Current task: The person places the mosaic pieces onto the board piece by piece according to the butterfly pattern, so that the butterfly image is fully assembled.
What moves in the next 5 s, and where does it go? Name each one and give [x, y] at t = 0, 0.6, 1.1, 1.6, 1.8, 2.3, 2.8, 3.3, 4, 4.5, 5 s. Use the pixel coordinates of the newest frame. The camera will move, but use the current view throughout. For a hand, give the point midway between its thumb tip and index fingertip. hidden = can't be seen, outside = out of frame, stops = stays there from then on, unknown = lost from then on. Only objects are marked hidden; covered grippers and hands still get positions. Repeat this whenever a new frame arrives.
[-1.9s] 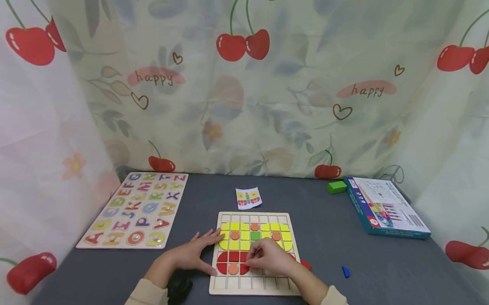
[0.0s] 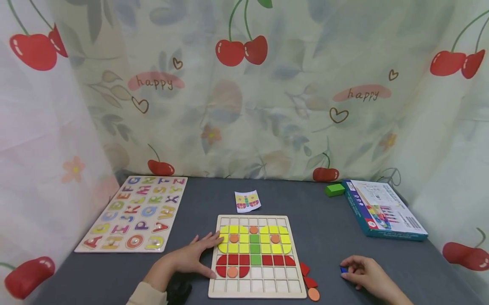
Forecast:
blue semicircle piece: [344, 270] [340, 272] [328, 270] [300, 263] [287, 262] [262, 270] [257, 269] stops
right hand: [336, 266] [337, 270] [324, 265] [297, 254] [287, 255] [264, 263] [259, 266] [259, 265] [294, 263] [305, 275] [303, 273]

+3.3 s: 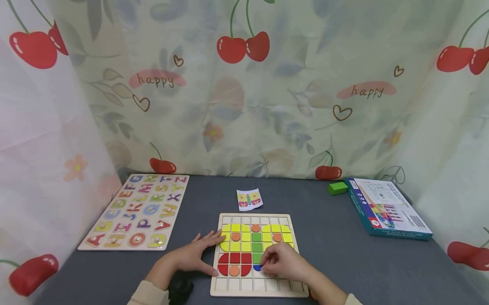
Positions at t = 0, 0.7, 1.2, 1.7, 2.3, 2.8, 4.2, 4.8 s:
red quarter-circle piece: [312, 281] [312, 281] [311, 279] [311, 276] [297, 264] [285, 267] [271, 269] [271, 270]
right hand: [261, 264] [296, 262] [307, 274] [305, 272] [290, 262] [277, 259] [270, 267] [296, 271]

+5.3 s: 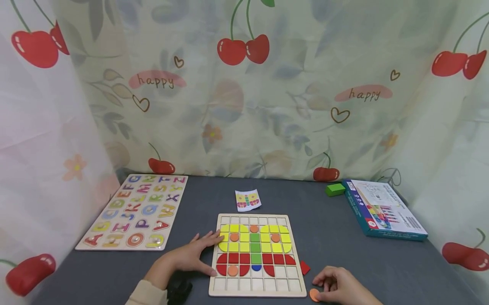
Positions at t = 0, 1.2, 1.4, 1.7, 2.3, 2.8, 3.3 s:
orange round piece: [315, 295] [283, 271] stops
right hand: [310, 283] [280, 262] [278, 263] [279, 263] [299, 261] [299, 263] unknown

